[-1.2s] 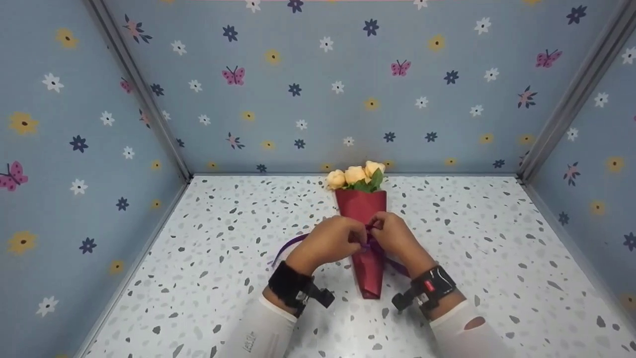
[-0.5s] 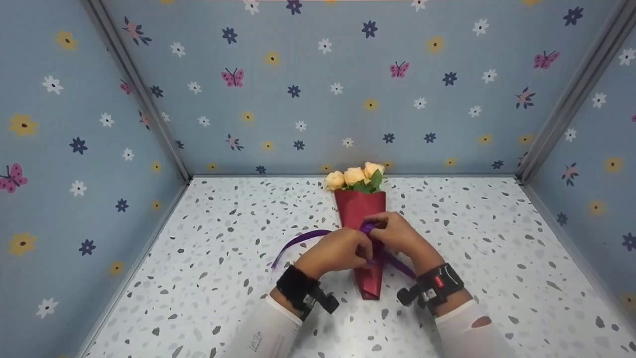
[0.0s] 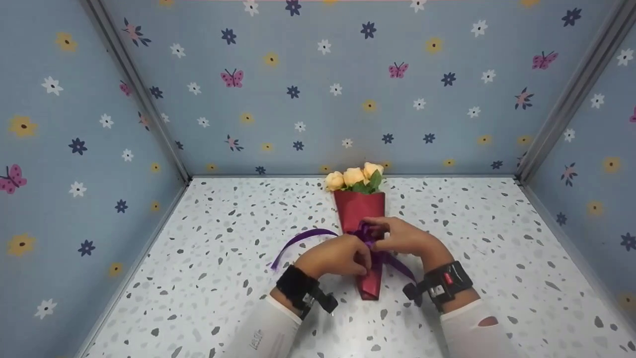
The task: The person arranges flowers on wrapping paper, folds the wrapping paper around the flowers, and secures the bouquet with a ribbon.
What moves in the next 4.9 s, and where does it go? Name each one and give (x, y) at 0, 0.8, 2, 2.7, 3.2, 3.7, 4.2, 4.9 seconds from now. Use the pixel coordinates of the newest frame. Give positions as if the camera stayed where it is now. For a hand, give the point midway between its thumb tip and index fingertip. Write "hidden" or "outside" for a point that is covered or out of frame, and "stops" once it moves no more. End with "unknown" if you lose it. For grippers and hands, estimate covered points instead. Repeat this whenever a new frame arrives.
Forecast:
left hand: (358, 266) (348, 216) (348, 224) (345, 222) (324, 215) (295, 219) (285, 216) (275, 220)
right hand: (360, 227) (355, 225) (361, 247) (369, 262) (397, 257) (404, 255) (409, 258) (415, 261)

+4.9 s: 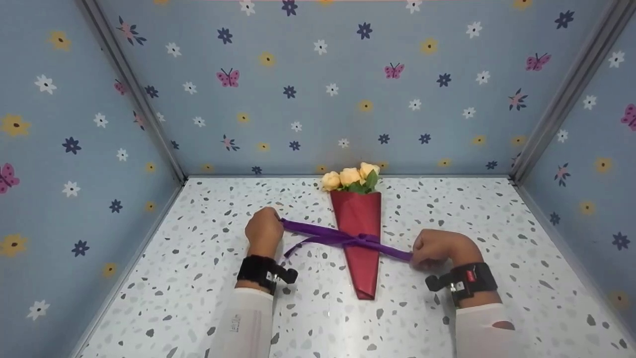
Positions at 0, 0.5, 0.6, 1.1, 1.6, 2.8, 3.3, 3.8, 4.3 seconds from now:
left hand: (272, 220) (309, 211) (330, 217) (352, 235) (354, 237) (353, 237) (352, 237) (352, 238) (345, 224)
right hand: (411, 261) (390, 240) (380, 237) (360, 239) (361, 241) (360, 241) (385, 245) (414, 249) (406, 236)

